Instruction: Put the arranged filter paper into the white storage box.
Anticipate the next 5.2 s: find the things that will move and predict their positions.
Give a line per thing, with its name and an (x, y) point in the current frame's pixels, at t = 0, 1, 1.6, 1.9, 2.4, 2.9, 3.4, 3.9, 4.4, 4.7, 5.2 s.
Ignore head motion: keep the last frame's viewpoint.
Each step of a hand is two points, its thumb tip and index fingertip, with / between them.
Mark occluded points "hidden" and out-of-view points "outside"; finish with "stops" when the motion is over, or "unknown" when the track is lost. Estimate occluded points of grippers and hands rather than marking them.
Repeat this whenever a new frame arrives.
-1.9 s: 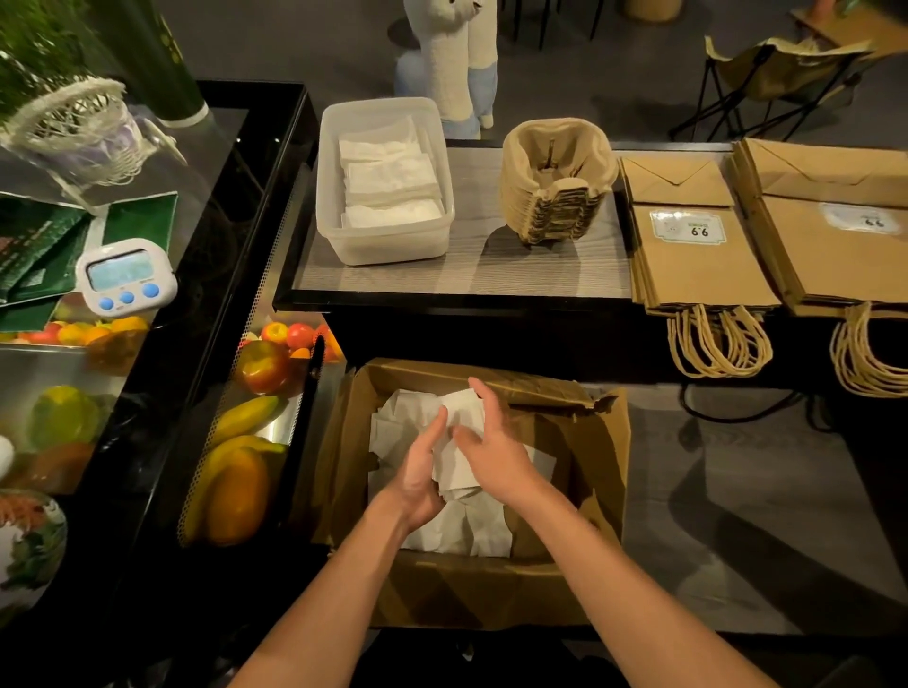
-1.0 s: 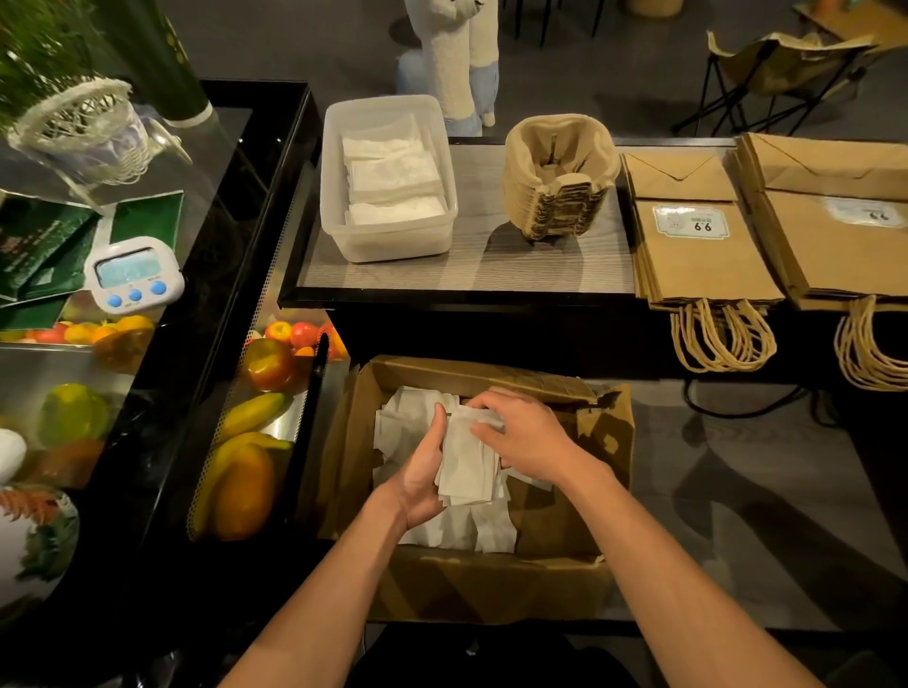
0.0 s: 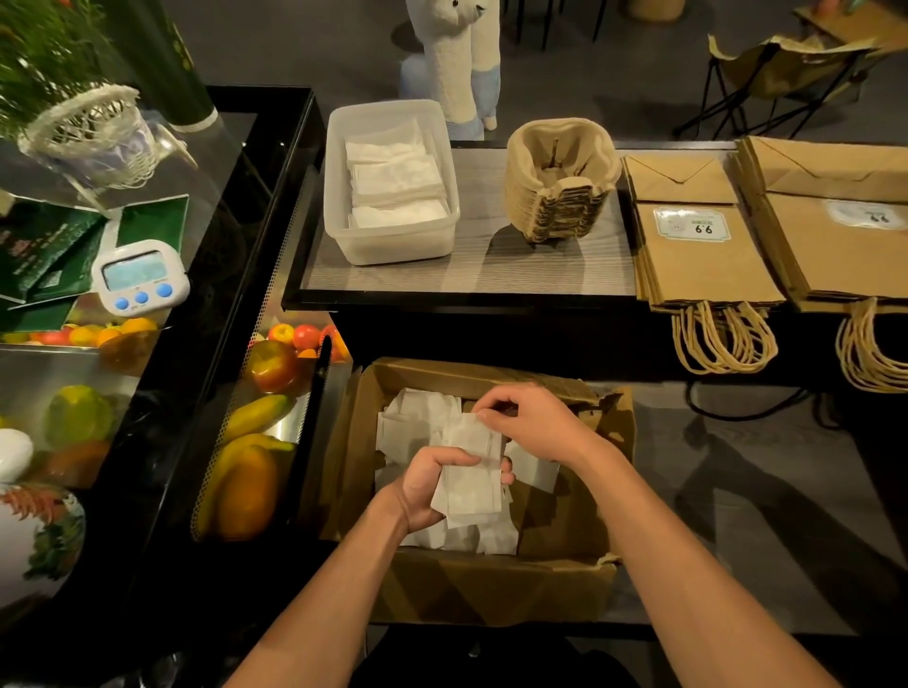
stack of white filter papers: (471, 470) (467, 469) (467, 461) (455, 449) (430, 429) (429, 452) (427, 454) (442, 486) (445, 468) (439, 466) (408, 478)
left hand: (485, 459)/(502, 448) (477, 466)/(501, 456) (428, 404)/(494, 424) (459, 407)/(485, 412) (419, 404)/(456, 413) (425, 422)/(446, 413) (431, 421)/(456, 427) (453, 460)/(458, 447) (445, 429)/(468, 436) (450, 442)/(465, 437) (411, 452)/(424, 454)
right hand: (479, 409)/(468, 409) (478, 395)/(473, 384) (464, 416)/(456, 409) (462, 409)/(459, 394) (432, 445)/(430, 446) (469, 392)/(464, 393) (436, 444)/(432, 444) (526, 472)/(531, 436) (483, 445)/(484, 429) (445, 458)/(448, 427) (454, 444)/(478, 434)

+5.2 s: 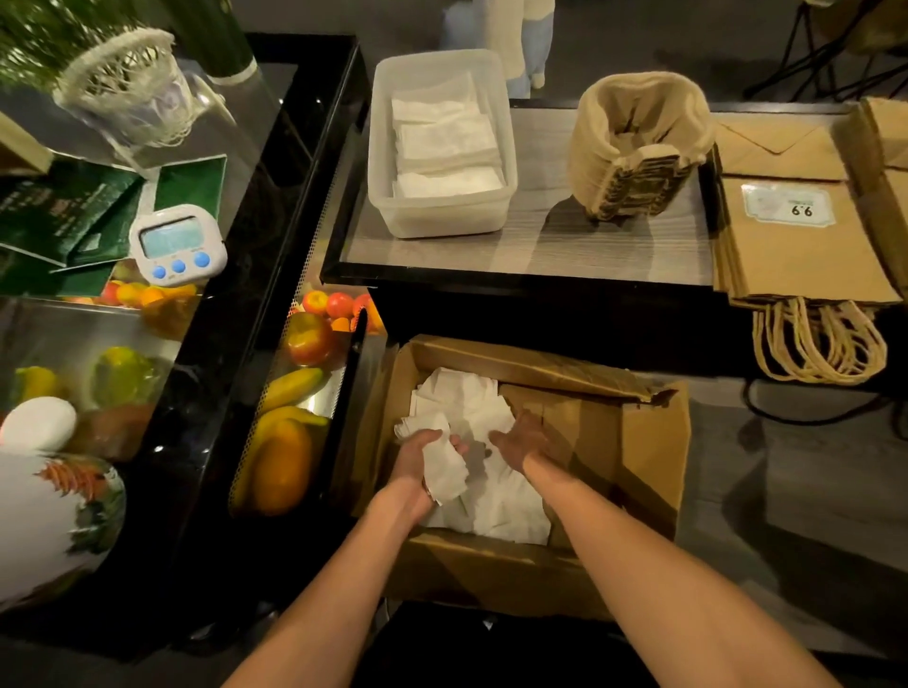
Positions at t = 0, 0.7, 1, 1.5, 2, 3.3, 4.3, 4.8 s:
stack of white filter papers: (441, 462) (478, 458) (493, 462) (487, 463) (506, 445) (494, 438) (497, 439) (501, 432)
left hand: (445, 436)/(459, 439) (480, 424)/(492, 434) (498, 433)/(512, 443) (492, 433)/(505, 445) (501, 403)/(527, 420) (534, 451)/(524, 437) (517, 431)/(518, 425) (523, 419)/(515, 414)
right hand: (489, 428)/(513, 419) (576, 442)/(584, 430) (578, 458)/(589, 432) (541, 464)/(548, 448) (555, 426)/(567, 395) (596, 391)/(600, 379) (564, 400)/(563, 397) (592, 385)/(603, 365)

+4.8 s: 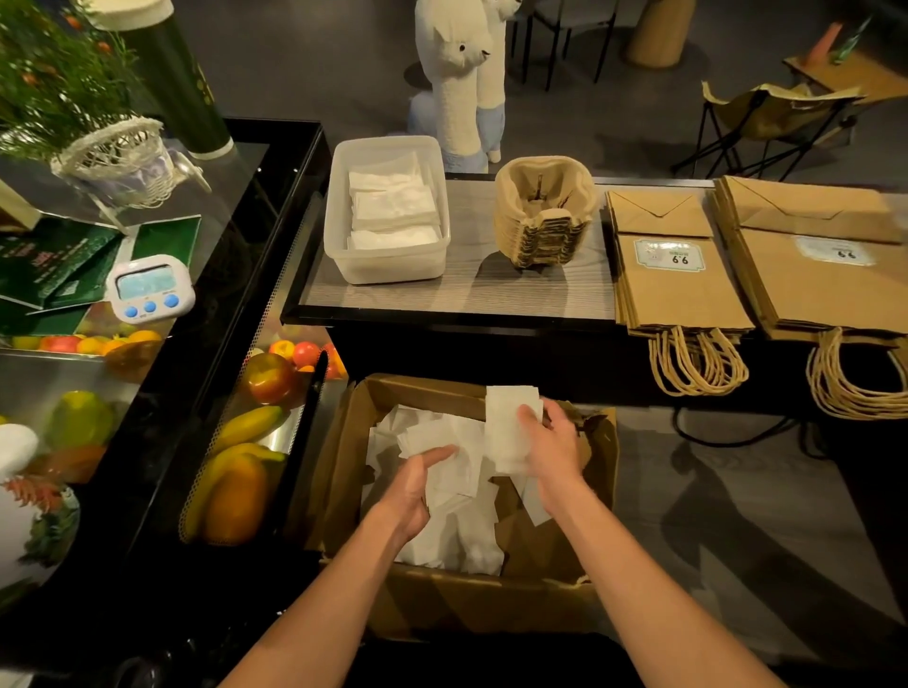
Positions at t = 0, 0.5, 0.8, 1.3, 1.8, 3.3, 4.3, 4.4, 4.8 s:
stack of white filter papers: (448, 458) (467, 448) (476, 437) (463, 436) (477, 460) (531, 282) stops
left hand: (466, 442)/(463, 442) (460, 430)/(472, 432) (450, 423)/(470, 425) (477, 420)/(490, 413) (485, 437)/(505, 426) (511, 305)/(510, 250) (525, 284)/(504, 259) (527, 283)/(503, 258) (510, 299)/(507, 252)
right hand: (526, 410)/(536, 392) (492, 425)/(511, 401) (500, 418)/(510, 393) (476, 419)/(478, 387) (471, 410)/(456, 397) (538, 304)/(558, 257) (543, 280)/(546, 262) (546, 279)/(545, 258) (543, 290)/(546, 259)

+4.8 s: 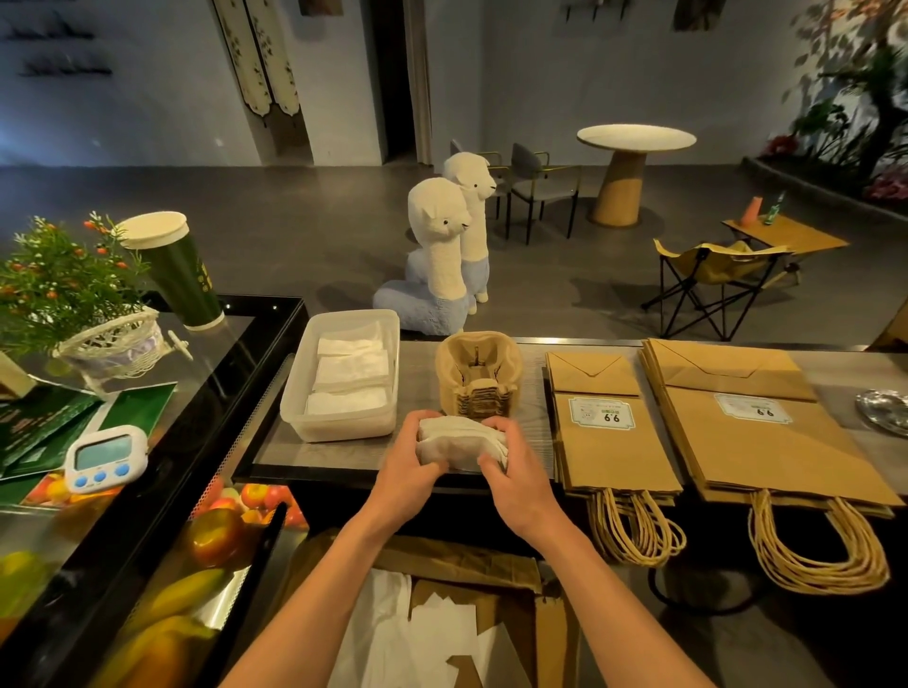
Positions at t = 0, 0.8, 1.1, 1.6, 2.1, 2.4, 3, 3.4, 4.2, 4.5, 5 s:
stack of white filter papers: (461, 441) (418, 407) (367, 368) (349, 370) (354, 383) (350, 384) (354, 391) (345, 395) stops
left hand: (448, 459)/(444, 415) (401, 402)/(382, 374) (343, 363)/(311, 331) (329, 380)/(314, 350) (333, 376)/(337, 369) (331, 381)/(343, 381) (338, 389)/(338, 381) (354, 432)/(355, 426) (399, 645)/(399, 649) outside/(383, 676) outside
right hand: (479, 450)/(480, 421) (435, 410)/(442, 379) (392, 352)/(404, 323) (359, 368)/(365, 332) (355, 381)/(360, 379) (350, 379)/(361, 393) (362, 381)/(359, 377) (394, 426)/(387, 414) (457, 654)/(466, 619) outside/(503, 657) outside

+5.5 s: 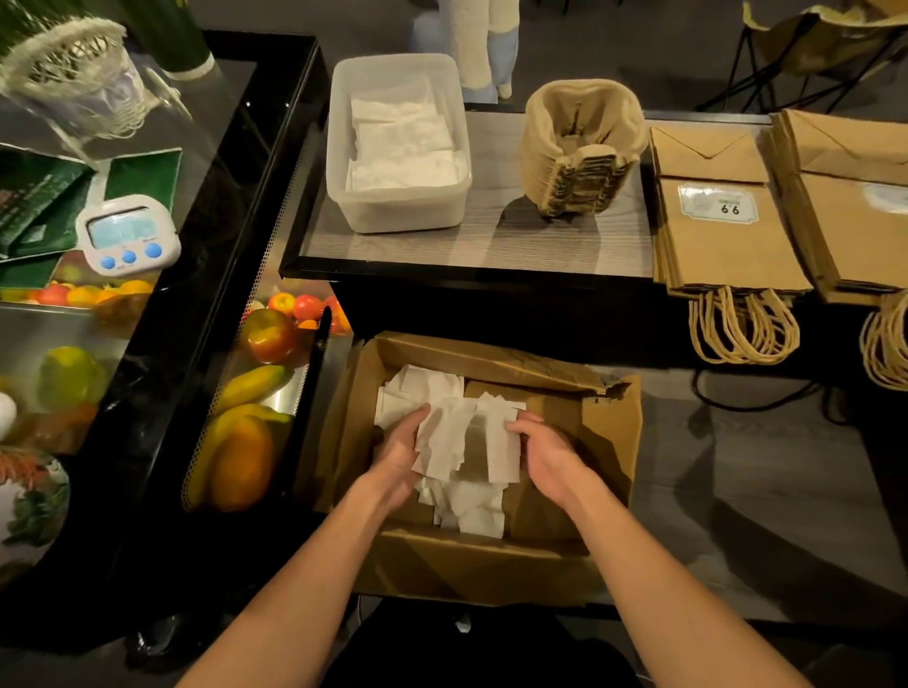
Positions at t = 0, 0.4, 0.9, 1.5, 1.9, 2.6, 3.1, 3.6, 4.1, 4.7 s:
bunch of white filter papers: (465, 438) (470, 448) (469, 429) (465, 418) (474, 416) (462, 435) (469, 411) (470, 418) (471, 427) (486, 422)
left hand: (433, 404)/(449, 418) (481, 435)/(482, 433) (465, 418)/(475, 419) (466, 422)/(465, 413) (443, 402)/(449, 408) (448, 414)/(464, 419) (458, 408)/(443, 405) (461, 415)/(440, 410) (457, 408)/(470, 409) (436, 396)/(428, 401)
right hand: (502, 423)/(500, 415) (473, 440)/(471, 421) (500, 417)/(516, 394) (490, 409)/(502, 399) (503, 406)/(510, 403) (484, 415)/(483, 413) (480, 397)/(481, 398) (495, 401)/(522, 384) (478, 412)/(489, 401) (506, 406)/(517, 388)

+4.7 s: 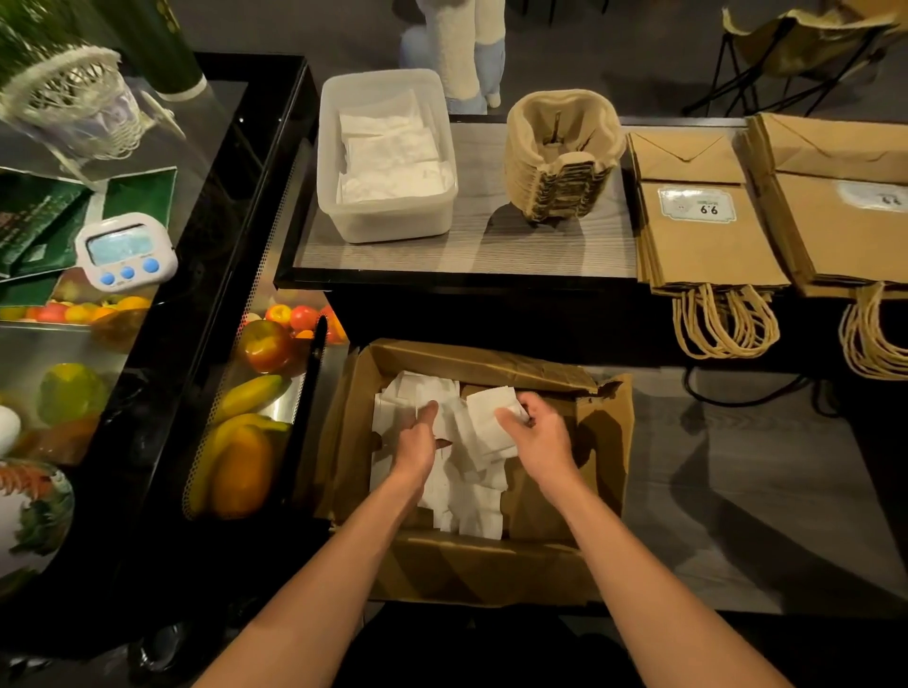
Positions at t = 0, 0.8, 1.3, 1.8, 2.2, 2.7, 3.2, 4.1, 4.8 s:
bunch of white filter papers: (480, 424) (475, 424) (470, 432) (477, 428) (478, 429) (466, 460) (424, 485) (440, 475) (441, 454)
left hand: (431, 400)/(424, 406) (459, 412)/(444, 413) (449, 424)/(466, 426) (417, 393)/(474, 404) (447, 396)/(484, 404) (472, 428)/(493, 432) (439, 452)/(443, 438) (473, 452)/(467, 439) (469, 432)/(450, 424)
right hand: (499, 408)/(510, 390) (490, 399)/(495, 385) (475, 419)/(475, 404) (487, 412)/(487, 395) (485, 411)/(484, 380) (468, 412)/(452, 392) (478, 511)/(470, 460) (496, 419)/(504, 411) (486, 429)/(503, 398)

